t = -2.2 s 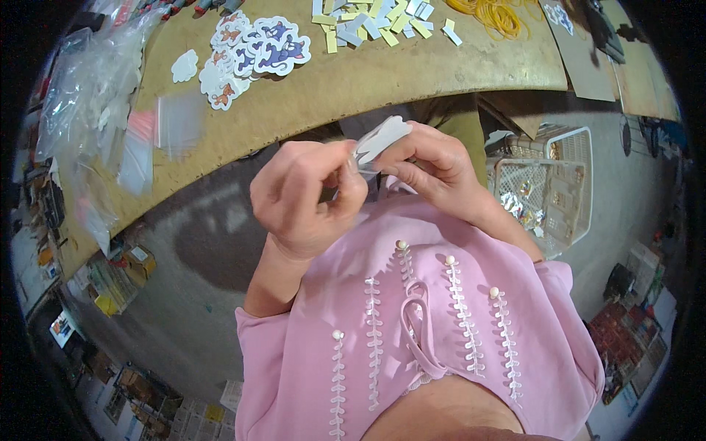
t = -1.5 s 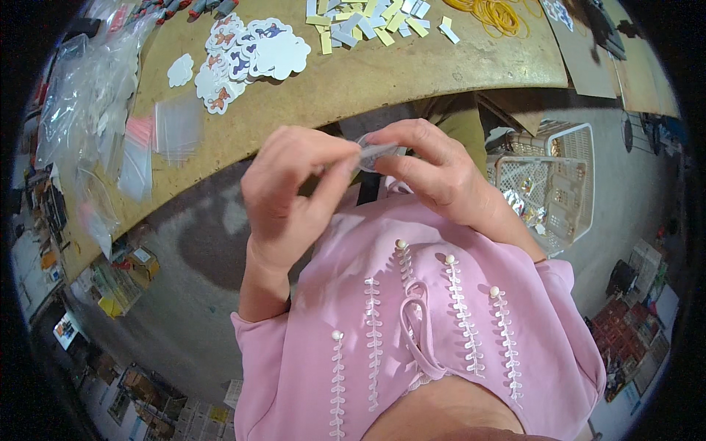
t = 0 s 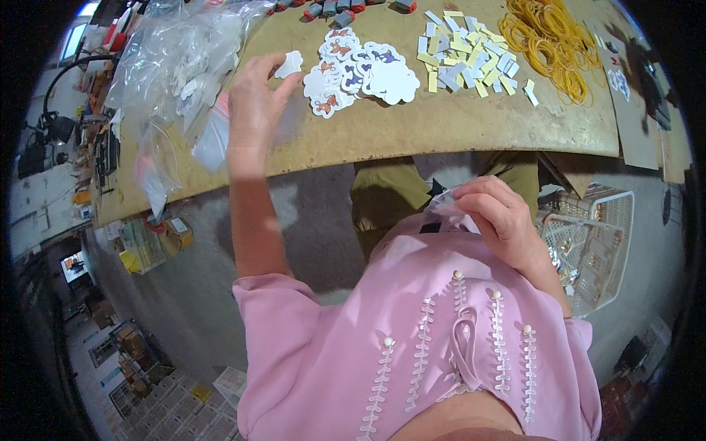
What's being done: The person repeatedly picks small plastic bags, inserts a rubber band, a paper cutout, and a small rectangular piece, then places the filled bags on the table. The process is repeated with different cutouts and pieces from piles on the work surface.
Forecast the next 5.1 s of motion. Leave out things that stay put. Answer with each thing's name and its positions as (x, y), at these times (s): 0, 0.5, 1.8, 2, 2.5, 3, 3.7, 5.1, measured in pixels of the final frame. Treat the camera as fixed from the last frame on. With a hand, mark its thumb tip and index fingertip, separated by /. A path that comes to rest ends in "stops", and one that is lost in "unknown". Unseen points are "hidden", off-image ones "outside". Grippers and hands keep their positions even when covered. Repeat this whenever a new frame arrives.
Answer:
small clear zip bag: (443, 205) (440, 203) (439, 186) (445, 186) (453, 194) (465, 179) (476, 182) (497, 183)
small gray and red plastic piece: hidden hidden hidden hidden hidden (290, 21) (473, 177) (513, 170)
left hand: (293, 73)/(283, 59) (285, 69)/(280, 64) (427, 206)/(445, 191) (423, 195)/(437, 184) (353, 69)/(355, 56) (300, 21)/(299, 10) (455, 187)/(476, 169) (503, 162)/(503, 154)
right hand: (470, 214)/(463, 205) (465, 215)/(458, 204) (455, 222)/(453, 205) (461, 218)/(462, 201) (470, 221)/(466, 200) (479, 211)/(478, 192) (471, 209)/(473, 192) (500, 193)/(503, 183)

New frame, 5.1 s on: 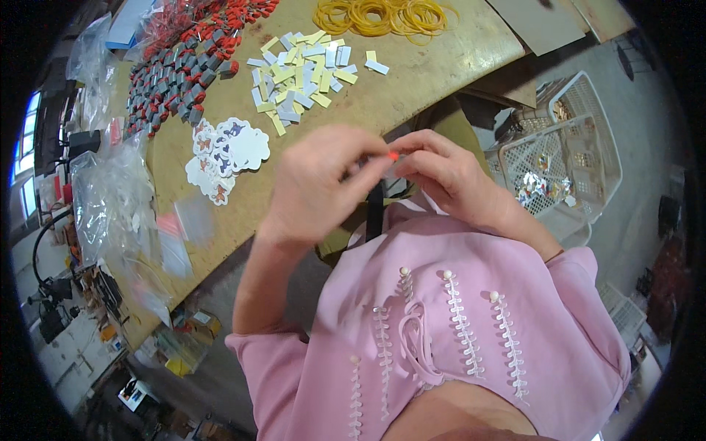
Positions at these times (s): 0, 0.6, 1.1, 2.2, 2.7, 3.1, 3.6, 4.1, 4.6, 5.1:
small clear zip bag: (393, 172) (407, 161) (417, 146) (400, 191) (401, 178) (403, 173) (389, 177) (381, 179) (385, 179) (383, 196)
small gray and red plastic piece: (393, 155) (403, 152) (411, 149) (390, 196) (405, 176) (403, 174) (392, 176) (384, 179) (384, 182) hidden
small rectangular adhesive pad: hidden hidden hidden hidden hidden hidden (282, 111) (285, 113) (343, 168) (364, 190)
left hand: (377, 155)/(373, 148) (389, 167)/(393, 158) (386, 150)/(380, 115) (367, 187)/(364, 183) (306, 138)/(298, 126) (299, 119)/(281, 107) (281, 117)/(277, 116) (284, 115)/(276, 109) (338, 172)/(328, 161) (367, 193)/(360, 184)
right hand: (404, 178)/(397, 170) (408, 181)/(404, 171) (439, 147)/(436, 139) (433, 219)/(430, 212) (433, 194)/(425, 182) (430, 190)/(421, 179) (424, 186)/(410, 179) (414, 187)/(402, 181) (408, 198)/(397, 187) (399, 209)/(389, 195)

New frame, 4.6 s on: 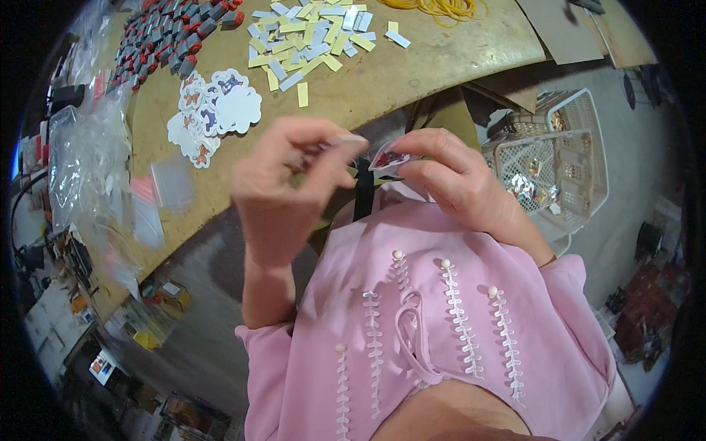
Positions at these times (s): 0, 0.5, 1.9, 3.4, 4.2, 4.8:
small clear zip bag: (388, 158) (386, 175) (418, 152) (408, 153) (414, 148) hidden
small gray and red plastic piece: (387, 160) hidden (418, 156) hidden (412, 152) hidden
small rectangular adhesive pad: (350, 138) (368, 165) hidden hidden hidden hidden
small bunch of yellow rubber bands: hidden hidden hidden (429, 91) (391, 94) (410, 152)
left hand: (343, 141)/(334, 128) (370, 168)/(364, 158) (396, 89)/(400, 76) (400, 76)/(420, 84) (388, 110)/(387, 101) (387, 145)/(393, 129)
right hand: (409, 181)/(401, 168) (400, 191)/(392, 175) (435, 176)/(433, 161) (425, 176)/(421, 165) (435, 171)/(429, 160) (412, 179)/(401, 158)

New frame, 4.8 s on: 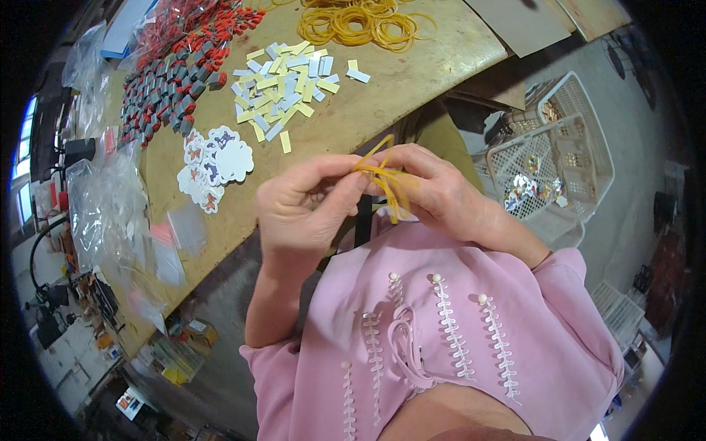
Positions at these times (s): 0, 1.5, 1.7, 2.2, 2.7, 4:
small bunch of yellow rubber bands: (384, 179) (356, 202) (350, 202) (354, 205) (355, 199) hidden
left hand: (357, 177)/(361, 162) (357, 238)/(348, 217) (337, 220)/(318, 193) (340, 197)/(338, 192) (329, 192)/(332, 192) (180, 225)/(176, 232)
right hand: (395, 201)/(379, 185) (373, 218)/(359, 214) (375, 204)/(364, 202) (363, 205)/(353, 197) (378, 173)/(371, 169) (531, 175)/(533, 168)

